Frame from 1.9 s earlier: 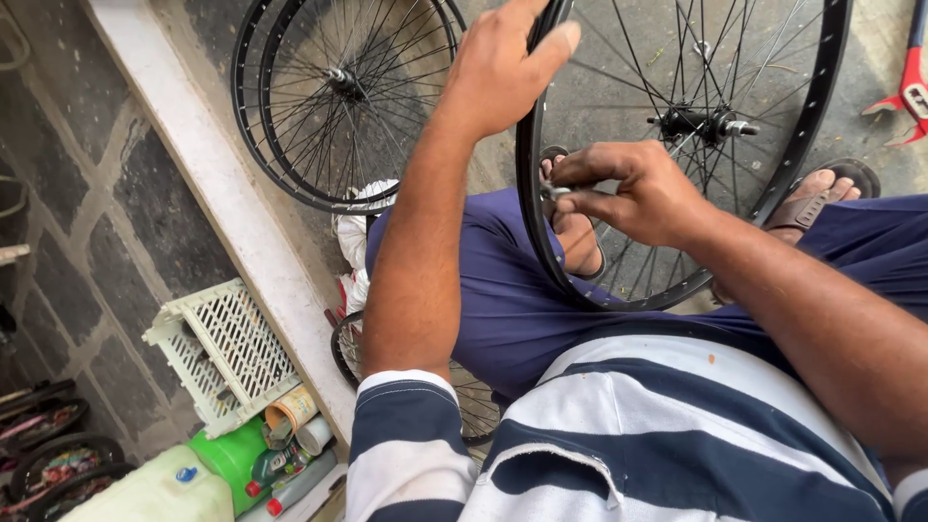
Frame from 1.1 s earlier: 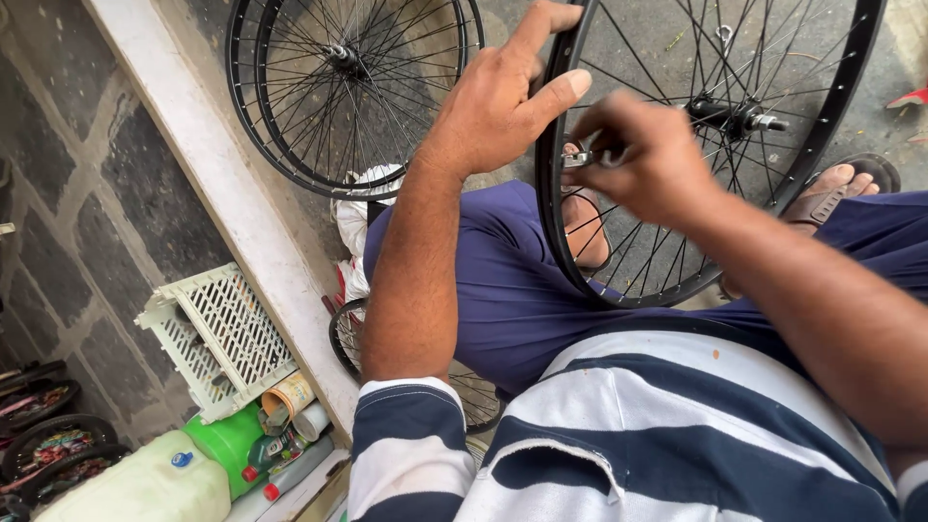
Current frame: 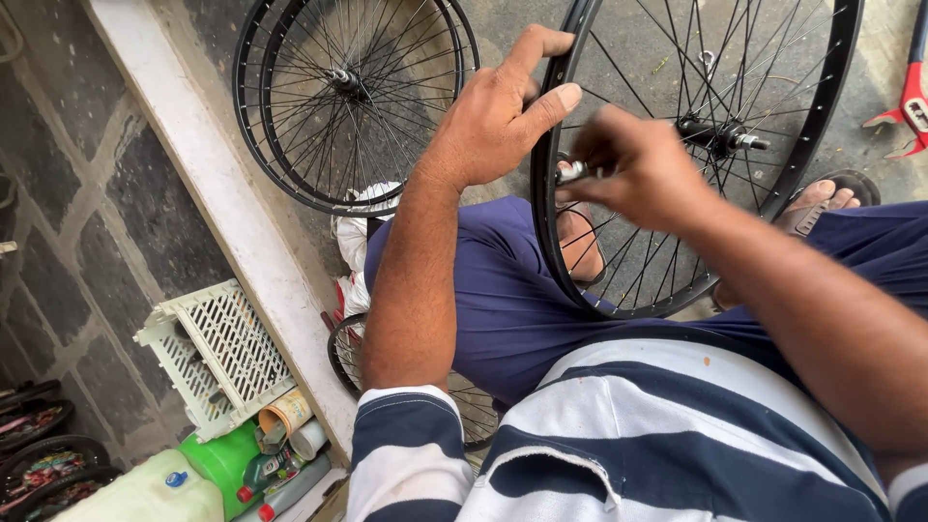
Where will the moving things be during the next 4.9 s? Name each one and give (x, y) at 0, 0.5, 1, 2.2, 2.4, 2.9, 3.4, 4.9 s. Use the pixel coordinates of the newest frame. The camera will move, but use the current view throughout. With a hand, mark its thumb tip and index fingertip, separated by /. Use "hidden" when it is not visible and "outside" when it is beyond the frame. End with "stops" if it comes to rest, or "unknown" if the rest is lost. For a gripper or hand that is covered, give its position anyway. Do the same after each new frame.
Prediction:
small round silver spoke wrench: (571, 173) (571, 191) (570, 167) (575, 177) (576, 169) (575, 187) (567, 158) (574, 168)
left hand: (574, 96)/(564, 39) (595, 40)/(579, 4) (565, 107)/(573, 20) (572, 114)/(581, 23) (573, 113)/(581, 27) (622, 30)/outside (576, 103)/(571, 39) (583, 101)/(578, 47)
right hand: (563, 192)/(571, 160) (573, 211)/(576, 184) (573, 168)/(567, 152) (565, 197)/(562, 151) (575, 186)/(583, 157) (579, 202)/(577, 177) (575, 164)/(571, 146) (568, 187)/(573, 142)

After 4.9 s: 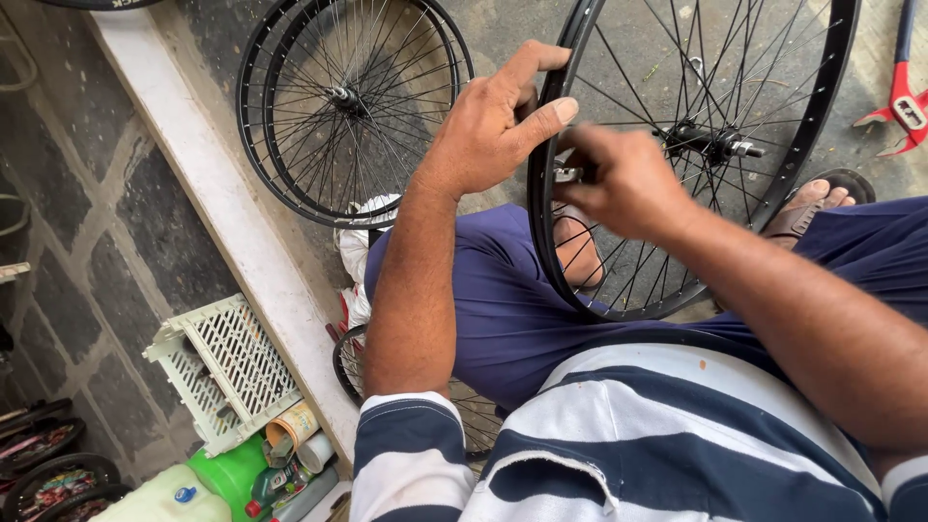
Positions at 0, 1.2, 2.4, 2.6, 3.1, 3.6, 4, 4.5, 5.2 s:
black spoked bicycle wheel: (702, 142) (697, 142) (699, 135) (697, 138) (694, 131) (685, 131) (677, 133) (671, 141) (680, 141)
left hand: (571, 109)/(565, 57) (569, 74)/(564, 51) (557, 114)/(554, 51) (559, 119)/(555, 55) (526, 168)/(518, 115) (531, 182)/(525, 139) (538, 190)/(530, 141) (540, 184)/(533, 146) (530, 182)/(532, 152)
right hand: (561, 193)/(565, 149) (556, 189)/(560, 155) (560, 181)/(568, 153) (552, 195)/(555, 168) (574, 169)/(569, 154) (575, 166)/(558, 146) (560, 194)/(555, 150) (561, 191)/(561, 158) (573, 169)/(560, 151)

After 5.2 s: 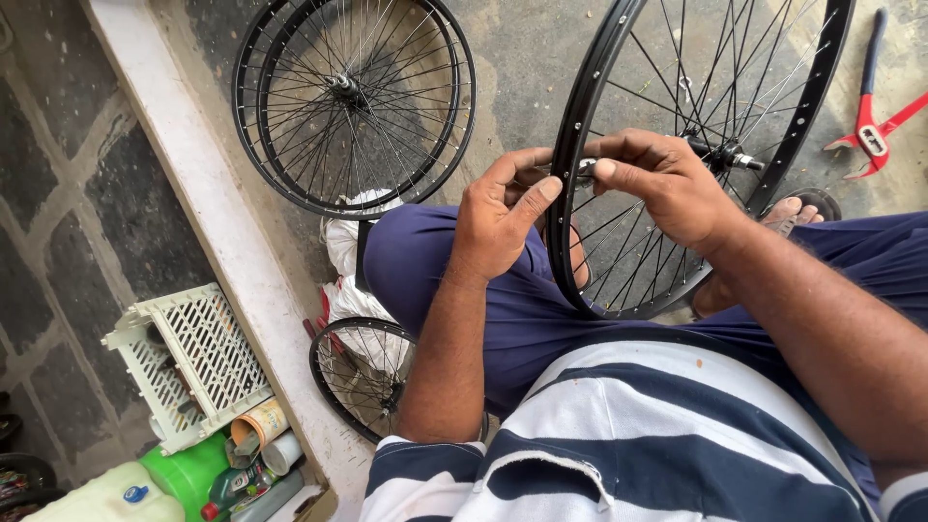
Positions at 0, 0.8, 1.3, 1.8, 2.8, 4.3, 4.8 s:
black spoked bicycle wheel: (705, 152) (711, 158) (723, 156) (713, 167) (717, 159) stops
small round silver spoke wrench: (589, 168) (574, 192) (579, 183) (578, 210) (587, 181) (583, 202) (585, 190)
left hand: (555, 181)/(556, 154) (599, 36)/(596, 1) (621, 77)/(606, 6) (616, 55)/outside (578, 136)/(591, 43) (602, 120)/(598, 46) (599, 114)/(594, 49)
right hand: (596, 173)/(581, 156) (581, 211)/(587, 181) (588, 202)/(574, 175) (572, 232)/(571, 186) (603, 199)/(599, 186) (577, 223)/(581, 182) (581, 218)/(577, 187)

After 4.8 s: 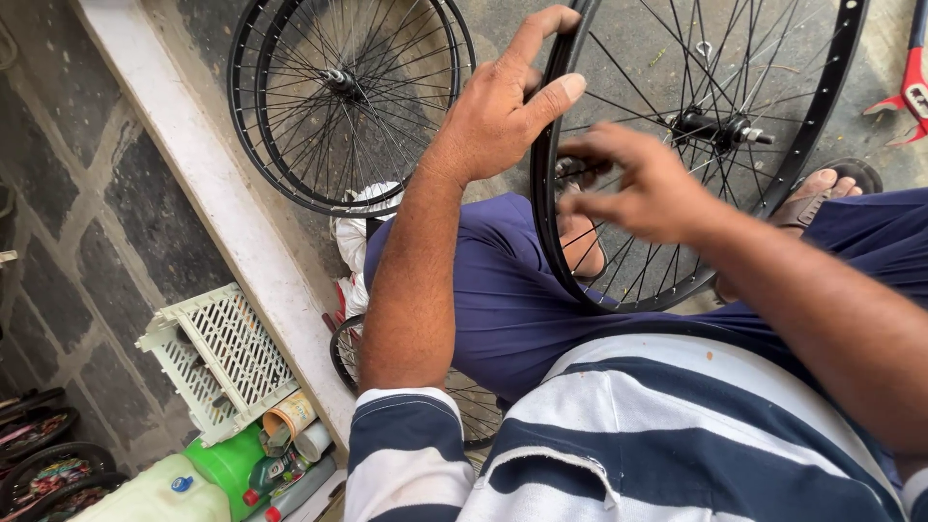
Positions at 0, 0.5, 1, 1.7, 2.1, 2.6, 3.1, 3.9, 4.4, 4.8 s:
small round silver spoke wrench: (570, 170) (564, 179) (588, 210) (572, 169) (574, 173) (571, 184) (574, 184) (574, 184) (568, 174) (564, 189)
left hand: (576, 88)/(567, 17) (578, 66)/(569, 17) (576, 108)/(574, 6) (583, 101)/(571, 14) (581, 104)/(568, 32) (585, 110)/(577, 26) (571, 82)/(582, 26) (577, 90)/(584, 29) (570, 92)/(571, 32) (594, 43)/outside
right hand: (567, 199)/(561, 167) (565, 203)/(553, 163) (590, 224)/(589, 201) (573, 189)/(582, 156) (582, 185)/(571, 160) (572, 203)/(561, 168) (568, 198)/(571, 159) (549, 202)/(568, 168) (563, 203)/(557, 165) (561, 193)/(556, 178)

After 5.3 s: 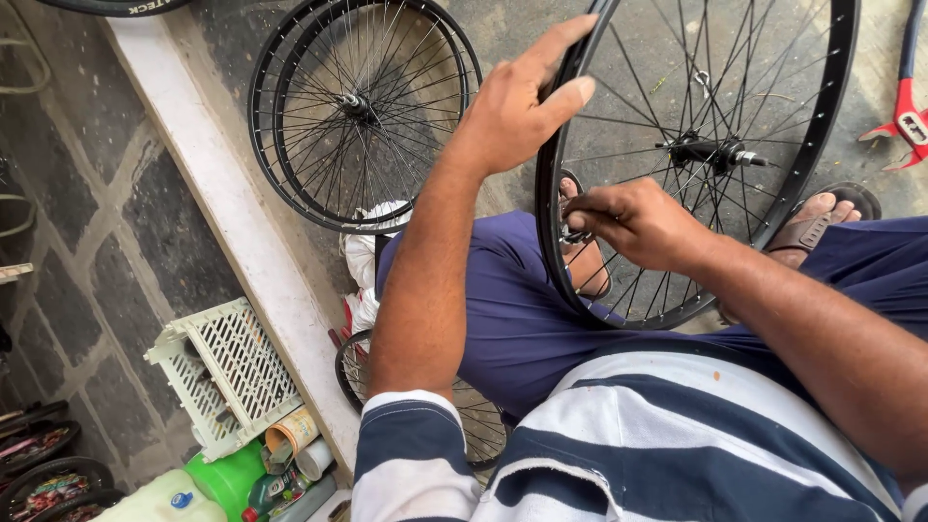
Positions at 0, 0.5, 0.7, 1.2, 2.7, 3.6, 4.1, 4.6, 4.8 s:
small round silver spoke wrench: (576, 226) (572, 200) (572, 189) (572, 195) (577, 197) (573, 202) (579, 210) (575, 200) (575, 191)
left hand: (586, 88)/(586, 14) (572, 121)/(567, 55) (573, 120)/(568, 56) (575, 119)/(569, 56) (573, 122)/(569, 61) (580, 124)/(575, 62) (598, 90)/(595, 33) (580, 132)/(570, 47) (580, 129)/(571, 45)
right hand: (575, 222)/(571, 212) (573, 198)/(570, 178) (586, 202)/(578, 189) (581, 206)/(572, 190) (570, 224)/(564, 181) (578, 214)/(566, 181) (583, 225)/(584, 206) (573, 206)/(572, 187) (581, 208)/(579, 194)

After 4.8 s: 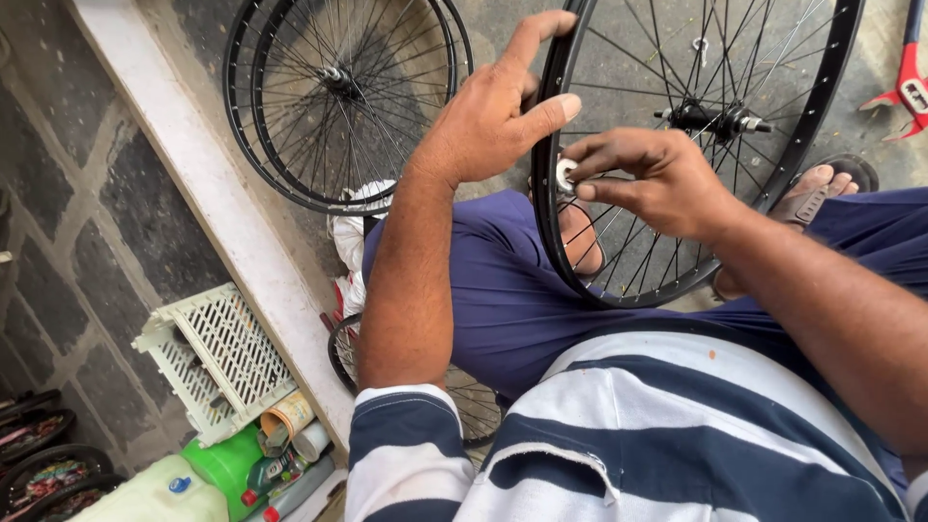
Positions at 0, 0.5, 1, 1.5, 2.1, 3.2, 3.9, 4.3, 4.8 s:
right hand: (575, 191)/(572, 176) (570, 198)/(576, 171) (562, 207)/(558, 165) (572, 197)/(564, 172) (563, 198)/(568, 170) (565, 189)/(568, 163) (560, 191)/(563, 154) (559, 191)/(571, 157) (563, 201)/(559, 156)

